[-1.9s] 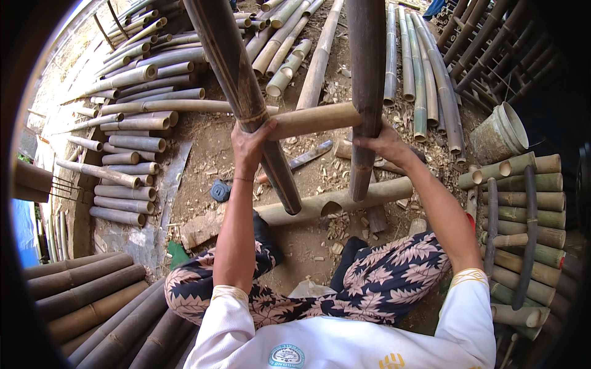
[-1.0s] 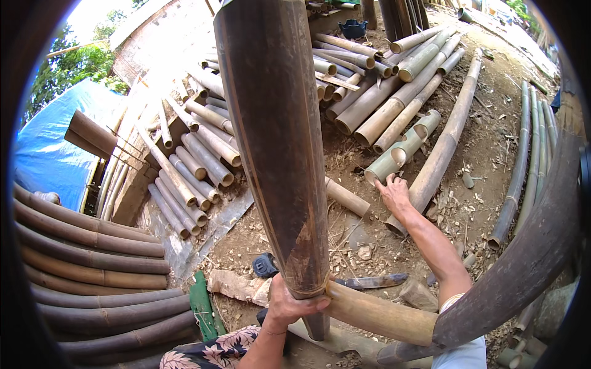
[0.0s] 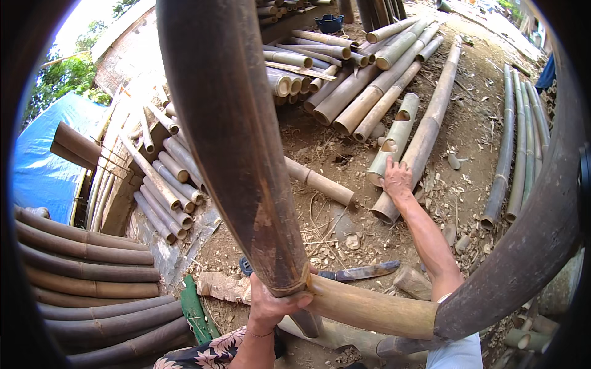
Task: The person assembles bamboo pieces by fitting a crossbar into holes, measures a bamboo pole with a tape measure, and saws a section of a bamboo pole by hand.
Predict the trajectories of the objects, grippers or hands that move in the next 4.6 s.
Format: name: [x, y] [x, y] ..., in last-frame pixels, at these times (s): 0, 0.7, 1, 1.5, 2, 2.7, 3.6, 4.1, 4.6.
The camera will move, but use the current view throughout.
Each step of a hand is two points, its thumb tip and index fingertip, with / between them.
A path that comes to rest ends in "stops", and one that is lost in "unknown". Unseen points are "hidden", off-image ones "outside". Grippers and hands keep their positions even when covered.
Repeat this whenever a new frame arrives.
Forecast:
H-shaped bamboo frame of two dark poles and a tan rung: [371, 310] [368, 313] [366, 309] [363, 343] outside outside outside outside outside
short green bamboo crossbar with round holes: [395, 138] [396, 196] [438, 176] hidden hidden hidden [476, 302] outside outside
left hand: [309, 295]/[303, 263] [312, 300]/[304, 270] [309, 296]/[300, 274] [299, 330]/[294, 297] [264, 358]/[235, 301] [257, 355]/[233, 304] outside/[195, 285] outside/[182, 333] outside/[155, 367]
right hand: [381, 180]/[390, 157] [423, 236]/[404, 229] [447, 252]/[427, 238] unknown

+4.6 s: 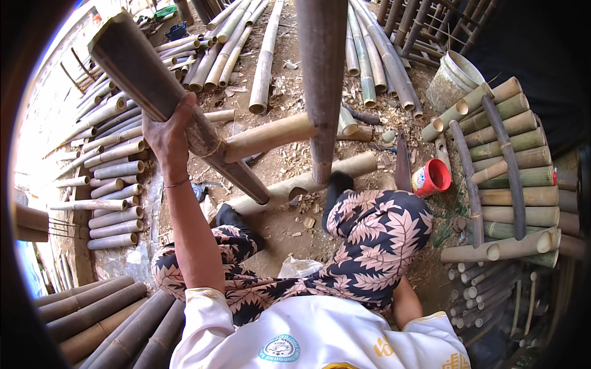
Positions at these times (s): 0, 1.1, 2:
H-shaped bamboo frame of two dark poles and a tan rung: [270, 136] [242, 132] [211, 135]
left hand: [192, 95]/[173, 90] [147, 53]/[150, 50] [147, 58]/[150, 52]

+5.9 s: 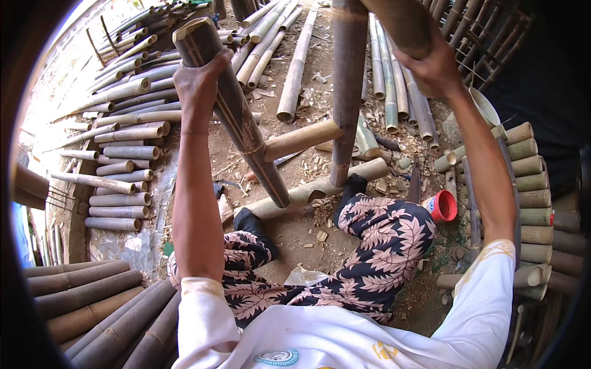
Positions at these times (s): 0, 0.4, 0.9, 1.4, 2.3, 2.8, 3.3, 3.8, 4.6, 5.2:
H-shaped bamboo frame of two dark poles and a tan rung: [302, 139] [296, 139] [285, 141] [299, 140] [301, 151] [324, 146] [323, 140] [326, 130] [306, 154] [306, 154]
short green bamboo crossbar with round holes: [365, 137] [365, 137] [365, 137] [365, 137] [365, 137] [365, 137] [365, 137] [365, 137] outside outside
thick tan bamboo piece used as a mallet: [404, 25] [409, 30] [472, 11] [461, 15] [444, 22] [441, 105] [392, 211] [387, 213] stops
left hand: [224, 50]/[215, 52] [214, 56]/[206, 57] [219, 57]/[212, 56] [232, 52]/[225, 53] [184, 75]/[174, 68] [165, 67]/[172, 63] [144, 75]/[149, 70] [159, 86]/[158, 75] [99, 45]/[151, 14] [107, 59]/[130, 38]
right hand: [396, 43]/[417, 5] [403, 50]/[421, 3] [466, 32]/outside unknown

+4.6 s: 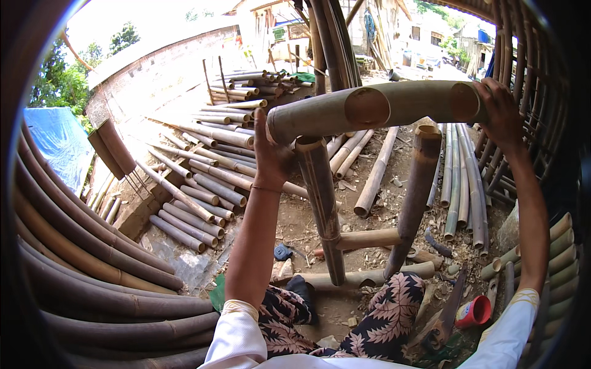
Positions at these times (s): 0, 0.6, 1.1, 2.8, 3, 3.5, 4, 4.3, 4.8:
H-shaped bamboo frame of two dark poles and a tan rung: [368, 239] [368, 239] [368, 239] [376, 234] [378, 233] [369, 234] [368, 234] [371, 233] [378, 231]
short green bamboo crossbar with round holes: [374, 106] [371, 113] [384, 116] [408, 103] [409, 102] [408, 105] [411, 104] [415, 101] [409, 103]
thick tan bamboo piece used as a mallet: [425, 300] [425, 300] [425, 300] [436, 215] [434, 216] [434, 207] [486, 69] [462, 58] [465, 215]
left hand: [255, 113]/[291, 107] [257, 125]/[273, 117] [284, 84]/[286, 79] [326, 135]/[337, 87] [330, 136]/[342, 88] [331, 134]/[344, 94] [334, 135]/[345, 97] [338, 133]/[350, 96] [339, 131]/[351, 94]
right hand: [484, 110]/[478, 81] [475, 122]/[476, 88] [486, 123]/[484, 88] [439, 222]/[442, 206] [438, 216]/[444, 202] [437, 201]/[432, 200] [488, 88]/[486, 43] [488, 56]/[444, 7] [456, 224]/[470, 206]

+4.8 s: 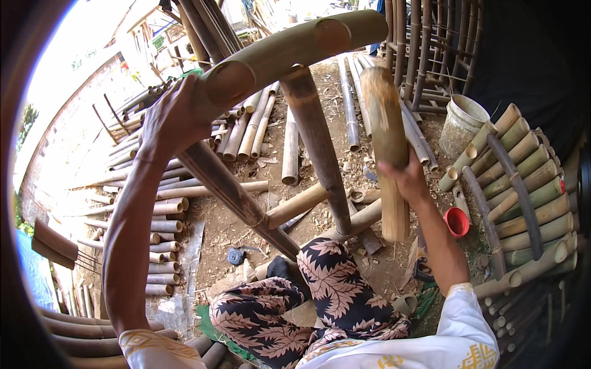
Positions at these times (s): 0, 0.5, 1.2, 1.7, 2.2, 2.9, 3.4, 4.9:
H-shaped bamboo frame of two dark poles and a tan rung: [296, 205] [288, 209] [289, 210] [291, 209] [284, 206] [283, 205] [284, 208] [274, 210]
short green bamboo crossbar with round holes: [277, 55] [262, 62] [266, 61] [270, 64] [262, 66] [256, 69] [249, 79] [230, 96]
thick tan bamboo piece used as a mallet: [389, 148] [340, 145] [242, 20] [230, 29] [198, 54] [215, 77] [261, 24] [128, 118]
left hand: [204, 125]/[201, 78] [193, 134]/[186, 92] [200, 129]/[192, 84] [203, 125]/[198, 87] [196, 132]/[182, 94] [196, 126]/[187, 89] [180, 121]/[170, 101] [155, 133]/[173, 126]
right hand: [381, 161]/[390, 135] [335, 145]/[340, 130] outside outside [338, 75]/[357, 30] [370, 42]/[390, 28] [340, 15]/outside [192, 61]/[158, 40]

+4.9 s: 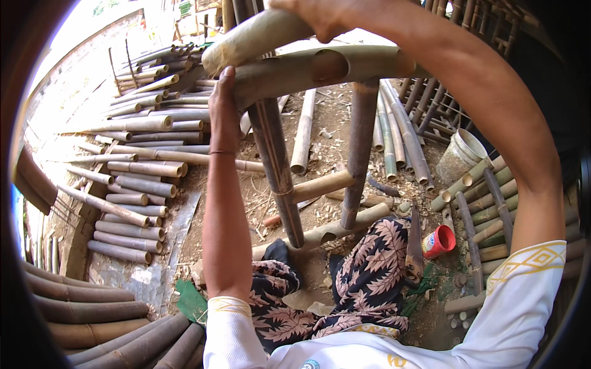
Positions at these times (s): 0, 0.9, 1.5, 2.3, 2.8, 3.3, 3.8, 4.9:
H-shaped bamboo frame of two dark poles and a tan rung: [322, 185] [326, 185] [333, 184] [329, 182] [342, 182] [348, 204] [390, 263] [343, 179]
short green bamboo crossbar with round holes: [328, 66] [336, 71] [341, 71] [334, 69] [340, 70] [350, 90] [435, 308] [357, 68]
thick tan bamboo piece used as a mallet: [277, 28] [397, 33] [421, 32] [454, 33] [298, 37] [411, 271] hidden [439, 295]
left hand: [238, 69]/[251, 72] [241, 74]/[248, 75] [250, 79]/[256, 78] [243, 78]/[249, 79] [233, 80]/[239, 78] [231, 135]/[223, 94] outside/[341, 324] [273, 97]/[265, 60]
right hand: [322, 20]/outside [408, 40]/[374, 8] [339, 0]/outside [411, 39]/[393, 10] [344, 43]/[322, 3] [406, 290]/[419, 278] [550, 256]/[552, 222] [431, 53]/[421, 58]

